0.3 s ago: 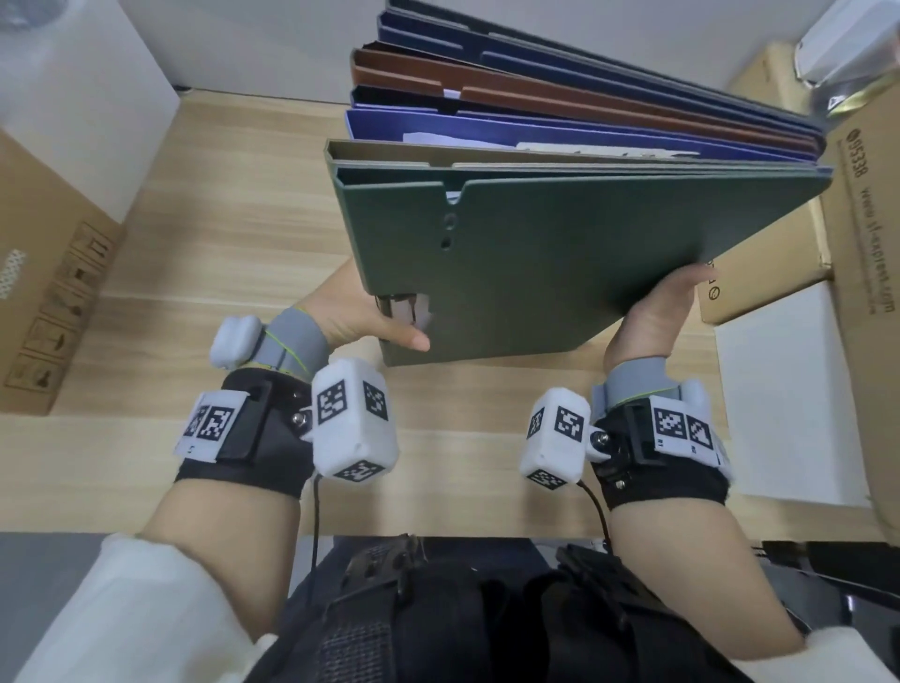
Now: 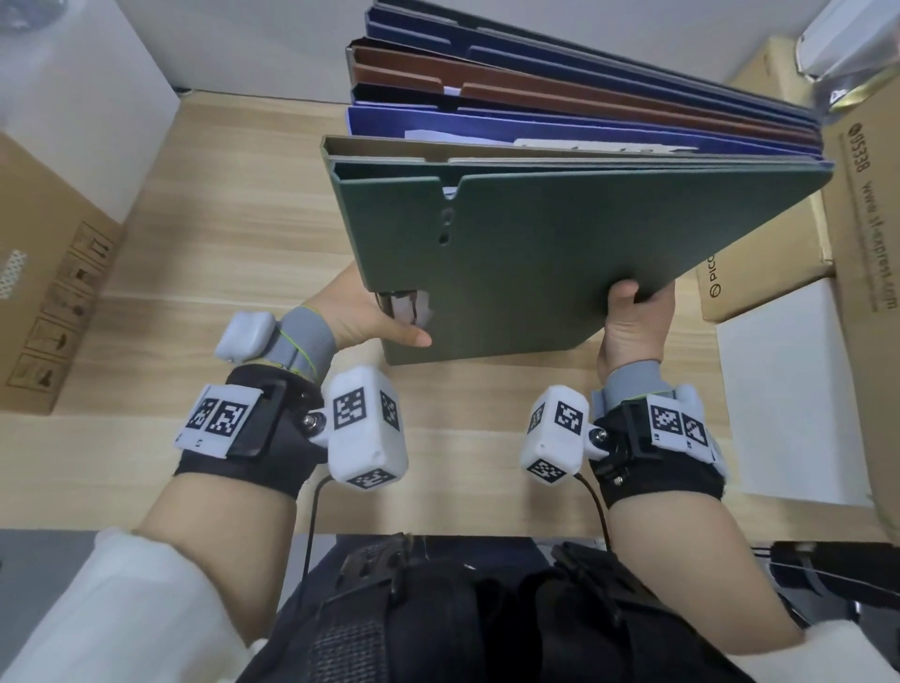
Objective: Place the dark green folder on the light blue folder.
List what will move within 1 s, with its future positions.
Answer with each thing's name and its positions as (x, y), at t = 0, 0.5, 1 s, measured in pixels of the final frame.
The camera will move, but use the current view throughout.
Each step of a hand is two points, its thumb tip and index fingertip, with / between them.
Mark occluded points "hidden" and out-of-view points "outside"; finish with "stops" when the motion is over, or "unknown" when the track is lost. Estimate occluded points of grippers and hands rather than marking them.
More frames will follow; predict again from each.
stack of folders with dark green cover: (562, 204) (635, 162) (623, 201)
left hand: (432, 354)/(418, 335) (517, 269)/(505, 240) (584, 175)/(578, 195)
right hand: (613, 249)/(629, 244) (721, 152)/(714, 191) (673, 174)/(689, 199)

